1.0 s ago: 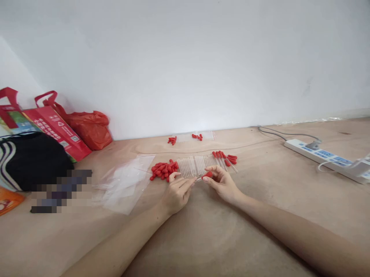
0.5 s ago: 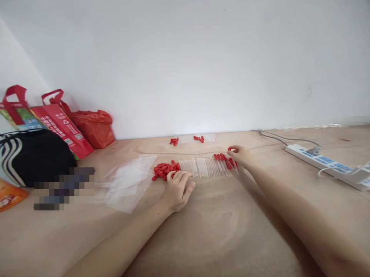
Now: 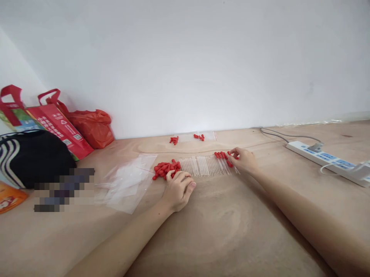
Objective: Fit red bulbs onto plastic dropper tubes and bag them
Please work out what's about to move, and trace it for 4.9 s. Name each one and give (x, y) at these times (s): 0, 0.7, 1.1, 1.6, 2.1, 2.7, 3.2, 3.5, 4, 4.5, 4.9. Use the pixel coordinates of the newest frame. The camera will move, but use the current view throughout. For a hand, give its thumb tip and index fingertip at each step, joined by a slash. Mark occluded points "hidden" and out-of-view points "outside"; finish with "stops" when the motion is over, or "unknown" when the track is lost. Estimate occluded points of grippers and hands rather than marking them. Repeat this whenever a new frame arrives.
red rubber bulb: hidden (235, 162) (207, 184) (206, 185) (207, 179) (205, 184) (206, 187) (208, 188) (205, 189) (203, 187) (217, 161)
clear plastic dropper tube: hidden hidden hidden hidden (195, 183) (196, 183) (199, 186) (198, 188) (197, 189) (196, 185) (206, 172)
left hand: (192, 182)/(195, 186) (189, 167)/(187, 167) (195, 161)/(188, 162) (193, 158)/(189, 161) (189, 183)/(194, 183) (190, 184)/(197, 184) (189, 187)/(200, 186) (191, 188)/(200, 187) (193, 189)/(203, 187) (193, 188)/(200, 186) (194, 186)/(194, 173)
right hand: (229, 156)/(230, 155) (230, 163)/(228, 163) (214, 187)/(206, 185) (206, 186)/(205, 186) (209, 181)/(202, 178) (205, 187)/(198, 184) (205, 191)/(203, 189) (204, 191)/(203, 190) (203, 191)/(201, 191) (203, 187)/(202, 187) (217, 162)/(213, 155)

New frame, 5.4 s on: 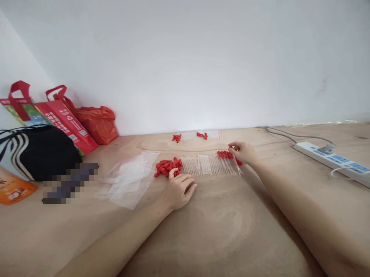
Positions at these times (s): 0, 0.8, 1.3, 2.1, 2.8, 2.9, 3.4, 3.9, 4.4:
red rubber bulb: hidden (247, 161) (245, 161) (211, 186) (214, 179) (213, 179) (212, 183) (211, 187) (212, 189)
left hand: (195, 184)/(196, 185) (193, 178)/(192, 181) (200, 161)/(197, 162) (194, 164)/(192, 168) (197, 182)/(196, 186) (198, 181)/(197, 185) (200, 183)/(202, 186) (202, 186)/(204, 188) (203, 188)/(204, 191)
right hand: (230, 148)/(229, 147) (242, 162)/(243, 163) (241, 162)/(242, 164) (216, 189)/(213, 184) (213, 181)/(210, 181) (213, 181)/(209, 180) (209, 186)/(206, 185) (209, 191)/(207, 189) (207, 192)/(207, 191)

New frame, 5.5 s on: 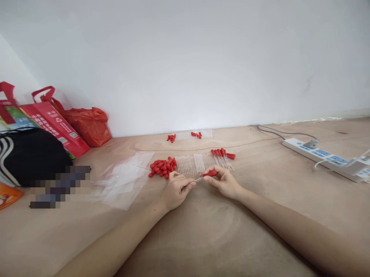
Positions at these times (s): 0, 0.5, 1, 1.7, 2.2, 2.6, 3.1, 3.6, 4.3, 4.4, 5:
red rubber bulb: (210, 174) (225, 144) hidden hidden hidden hidden hidden hidden hidden hidden hidden
clear plastic dropper tube: (197, 180) (228, 158) hidden hidden hidden hidden hidden hidden hidden hidden hidden
red rubber bulb: hidden hidden (230, 157) (237, 156) (213, 173) (207, 182) (205, 178) (205, 181) (204, 185) stops
left hand: (194, 183)/(196, 185) (195, 184)/(197, 186) (194, 184)/(195, 185) (196, 160)/(192, 162) (198, 158)/(191, 157) (196, 155)/(193, 156) (189, 180)/(193, 180) (190, 181)/(195, 181) (189, 183)/(197, 185) stops
right hand: (204, 178)/(204, 175) (223, 147)/(224, 145) (227, 150)/(229, 150) (235, 157)/(234, 158) (217, 174)/(215, 175) (206, 185)/(205, 181) (206, 179)/(202, 180) (204, 183)/(200, 182) (205, 185)/(202, 185) (205, 186)/(203, 186) (201, 187)/(201, 186)

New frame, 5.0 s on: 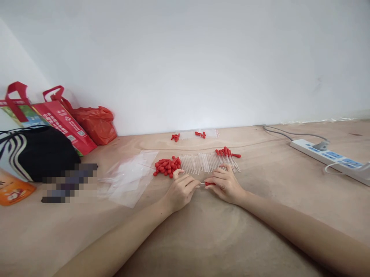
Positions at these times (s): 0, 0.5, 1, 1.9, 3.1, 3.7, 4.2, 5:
red rubber bulb: (209, 184) (208, 182) (207, 185) (216, 161) (235, 153) stops
clear plastic dropper tube: (201, 184) (200, 182) (200, 184) (207, 173) (240, 163) (251, 168) stops
red rubber bulb: hidden hidden hidden hidden hidden (239, 149) (217, 179) (258, 149)
left hand: (196, 184)/(200, 186) (196, 182)/(199, 185) (197, 184)/(200, 188) (199, 184)/(201, 178) (198, 184)/(199, 183) (190, 169)/(189, 170) (198, 162)/(191, 161) (191, 157)/(190, 157)
right hand: (206, 186)/(206, 185) (206, 185)/(204, 181) (206, 185)/(205, 185) (213, 164)/(210, 154) (238, 153)/(233, 150) (238, 152)/(236, 147) (221, 180)/(216, 176) (263, 147)/(256, 147)

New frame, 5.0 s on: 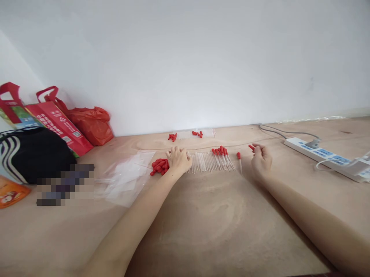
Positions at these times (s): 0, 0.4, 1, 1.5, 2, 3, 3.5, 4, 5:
red rubber bulb: (239, 155) (235, 155) (229, 152) stops
clear plastic dropper tube: (240, 166) (238, 165) (232, 162) stops
red rubber bulb: (252, 148) (241, 160) (237, 153) (238, 153) (239, 152) (203, 181) (204, 183) stops
clear plastic dropper tube: hidden hidden hidden hidden (193, 154) (193, 181) (195, 184) stops
left hand: (188, 157)/(186, 157) (198, 157)/(194, 159) (198, 157)/(194, 158) (202, 156)/(194, 155) (195, 153)/(193, 156) (188, 181)/(189, 184) (186, 183)/(193, 184) (188, 185)/(196, 185) (194, 184)/(199, 186)
right hand: (257, 146)/(251, 146) (239, 155)/(238, 161) (229, 155)/(232, 159) (231, 154)/(232, 157) (234, 148)/(232, 152) (205, 182)/(200, 182) (204, 186)/(198, 183) (201, 188)/(200, 186) (199, 186)/(200, 186)

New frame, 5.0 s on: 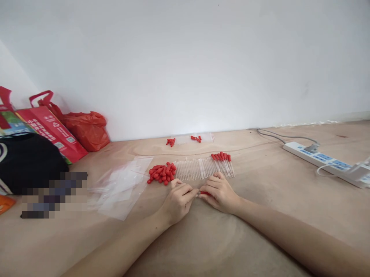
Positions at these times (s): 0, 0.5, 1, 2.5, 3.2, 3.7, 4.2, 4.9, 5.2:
red rubber bulb: (205, 193) (207, 193) (212, 174) hidden hidden hidden hidden hidden hidden
clear plastic dropper tube: (196, 193) (197, 194) (201, 186) hidden hidden hidden hidden hidden hidden
right hand: (200, 195)/(200, 194) (203, 197)/(206, 196) (209, 176)/(207, 168) (216, 163)/(222, 163) (217, 160)/(221, 163) (230, 159)/(234, 163) (221, 165)/(224, 166) (223, 161)/(224, 164) (239, 161)/(241, 167)

